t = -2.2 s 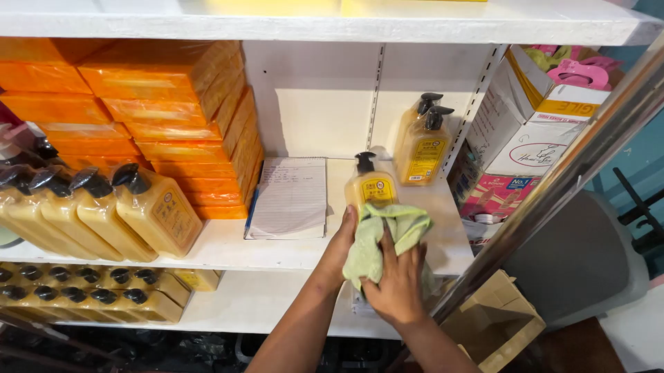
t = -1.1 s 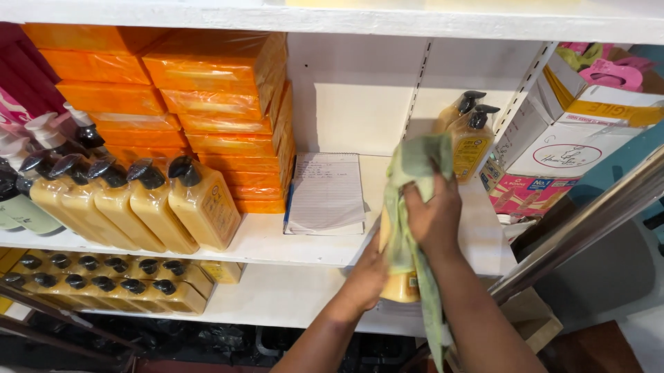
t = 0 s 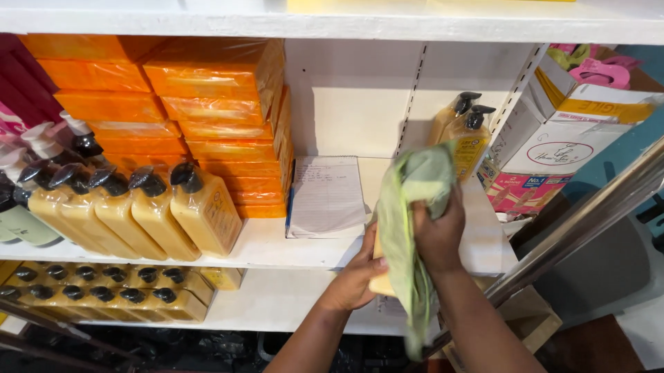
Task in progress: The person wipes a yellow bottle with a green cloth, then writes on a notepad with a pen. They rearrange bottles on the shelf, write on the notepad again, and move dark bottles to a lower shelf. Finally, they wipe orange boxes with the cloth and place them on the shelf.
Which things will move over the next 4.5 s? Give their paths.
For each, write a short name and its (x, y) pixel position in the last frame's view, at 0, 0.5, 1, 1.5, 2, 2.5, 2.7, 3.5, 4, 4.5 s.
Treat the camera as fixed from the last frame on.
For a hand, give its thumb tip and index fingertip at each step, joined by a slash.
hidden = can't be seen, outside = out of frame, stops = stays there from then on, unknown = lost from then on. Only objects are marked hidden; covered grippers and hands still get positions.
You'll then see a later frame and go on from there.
yellow pump bottle: (382, 259) (332, 204) (264, 214) (229, 210) (218, 209) stops
yellow pump bottle: (467, 145) (467, 145) (467, 145) (467, 145) (467, 145) (463, 142) (465, 139) (395, 174) (382, 218) (382, 217)
green cloth: (413, 212) (379, 255) (339, 248) (355, 251) (444, 230) (472, 219) (474, 218) (447, 212) (413, 240) (408, 267)
left hand: (387, 261)/(390, 219) (308, 219)/(321, 198) (270, 238)/(235, 218) (244, 223)/(179, 224) (375, 196)/(357, 163) (456, 167)/(426, 141) (466, 161)/(437, 137) (391, 175)/(385, 167) (387, 223)/(382, 203) (353, 204)/(369, 206)
right hand: (418, 199)/(432, 176) (368, 255)/(380, 227) (344, 240)/(343, 214) (358, 237)/(354, 217) (421, 241)/(453, 204) (424, 241)/(448, 204) (427, 240)/(448, 202) (449, 212)/(457, 196) (402, 164)/(418, 142) (415, 236)/(406, 215)

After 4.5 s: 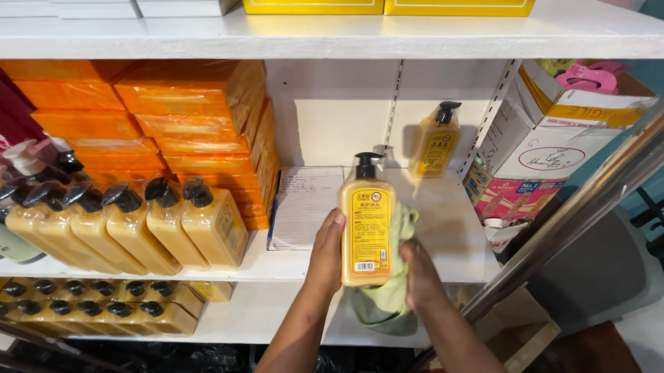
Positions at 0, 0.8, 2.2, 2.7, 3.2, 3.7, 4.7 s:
yellow pump bottle: (366, 227) (383, 212) (297, 234) (240, 231) (244, 211) (238, 223) (238, 223)
yellow pump bottle: (436, 144) (436, 144) (436, 144) (436, 144) (436, 144) (436, 144) (424, 161)
green cloth: (394, 275) (406, 270) (342, 269) (328, 261) (416, 221) (436, 231) (434, 228)
left hand: (340, 215)/(356, 217) (391, 236)/(358, 205) (305, 256)/(252, 232) (250, 257)/(198, 241) (260, 226)/(199, 219) (388, 205)/(378, 179) (436, 173)/(415, 161)
right hand: (400, 245)/(392, 225) (407, 276)/(408, 254) (341, 265)/(350, 236) (329, 253)/(347, 226) (420, 217)/(439, 187) (402, 248)/(421, 214) (422, 260)/(420, 232)

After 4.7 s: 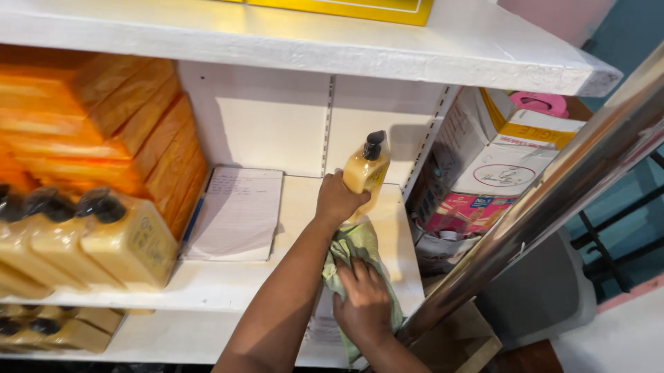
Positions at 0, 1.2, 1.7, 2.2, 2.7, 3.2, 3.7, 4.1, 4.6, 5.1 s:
yellow pump bottle: (364, 178) (261, 254) (272, 285) (243, 257) (315, 283) (306, 247) (288, 264) (295, 247) (301, 291) (211, 273)
green cloth: (357, 259) (310, 261) (320, 223) (299, 286) (354, 231) (306, 251) (325, 300) (334, 273) (339, 239) (339, 245)
left hand: (369, 196)/(350, 181) (209, 244)/(232, 225) (217, 244)/(251, 244) (216, 244)/(195, 223) (288, 279)/(307, 257) (299, 281)/(303, 263) (249, 269)/(270, 249) (248, 276)/(252, 244) (264, 290)/(291, 263) (140, 269)/(178, 252)
right hand: (341, 294)/(341, 263) (298, 275)/(308, 256) (306, 236)/(298, 218) (280, 307)/(283, 281) (344, 227)/(338, 217) (286, 274)/(317, 232) (334, 275)/(314, 265) (318, 312)/(334, 280) (313, 258)/(318, 238) (255, 247)/(262, 236)

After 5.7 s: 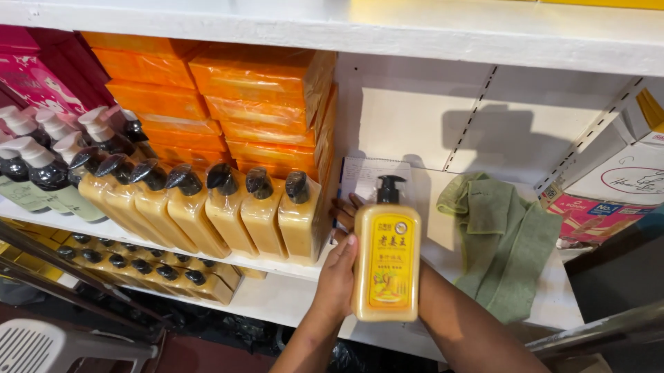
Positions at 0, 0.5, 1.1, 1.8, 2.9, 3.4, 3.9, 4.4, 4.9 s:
yellow pump bottle: (387, 257) (367, 232) (352, 229) (355, 234) (359, 230) stops
lined notepad: (373, 186) (440, 225) (418, 235) stops
blue pen: (337, 207) (408, 261) (420, 221) (420, 183) (412, 186) (412, 187) (417, 186) (422, 185) (423, 183)
left hand: (350, 238)/(374, 234) (346, 228)/(356, 218) (330, 228)/(342, 213) (342, 229)/(348, 217) (346, 227)/(344, 210) stops
right hand: (339, 238)/(335, 212) (411, 266)/(406, 237) (428, 238)/(428, 241) (384, 197)/(395, 195) (378, 197)/(394, 204) (382, 199)/(398, 204) (385, 198)/(400, 205) (391, 199)/(405, 205) (393, 197)/(407, 203)

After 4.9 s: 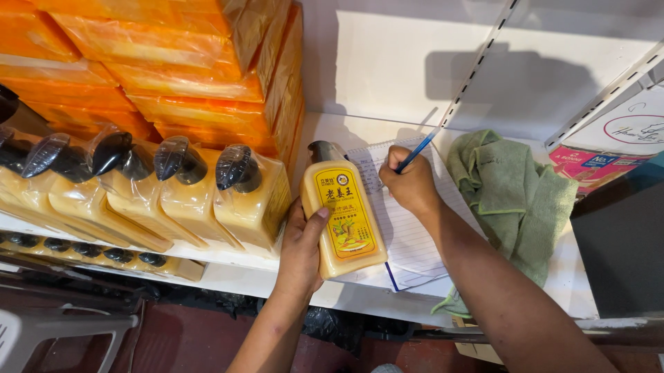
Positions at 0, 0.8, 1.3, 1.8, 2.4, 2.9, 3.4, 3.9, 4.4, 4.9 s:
blue pen: (416, 151) (419, 153) (421, 151) (427, 149) (422, 152) (422, 155) (421, 157) (423, 153) (415, 159) (410, 183)
left hand: (325, 211)/(325, 188) (323, 209)/(324, 187) (323, 208)/(325, 185) (323, 208)/(324, 185) (324, 208)/(325, 184) (324, 209)/(325, 185) (325, 209)/(327, 187) (323, 210)/(325, 187) (317, 207)/(320, 191) (322, 219)/(307, 186)
right hand: (381, 169)/(397, 175) (387, 168)/(403, 176) (388, 169)/(405, 174) (391, 163)/(407, 172) (392, 167)/(409, 173) (394, 167)/(408, 174) (396, 169)/(410, 176) (403, 167)/(415, 176) (396, 179)/(413, 153) (391, 222)/(395, 198)

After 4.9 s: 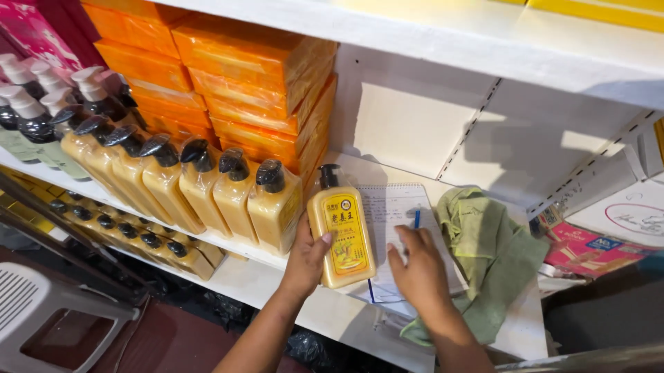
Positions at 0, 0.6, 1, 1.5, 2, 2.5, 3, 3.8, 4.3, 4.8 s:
yellow pump bottle: (275, 209) (275, 209) (261, 219) (258, 235) (234, 268) (189, 285) (228, 269) (237, 252) (213, 250) (213, 250)
yellow pump bottle: (341, 231) (322, 236) (307, 240) (288, 272) (250, 310) (199, 317) (229, 289) (235, 274) (207, 272) (207, 272)
blue pen: (417, 221) (419, 241) stops
left hand: (329, 235)/(321, 205) (331, 274)/(267, 247) (294, 282)/(255, 247) (258, 286)/(243, 246) (229, 305)/(222, 258) (197, 318)/(200, 283) (212, 294)/(226, 274) (226, 288)/(224, 295) (197, 274)/(185, 250) (247, 266)/(170, 223)
right hand: (391, 249)/(398, 228) (339, 246)/(330, 205) (316, 255)/(323, 215) (292, 282)/(314, 254) (258, 304)/(280, 279) (195, 316)/(221, 285) (230, 299)/(252, 276) (236, 285)/(256, 261) (245, 280)/(245, 273) (283, 229)/(291, 201)

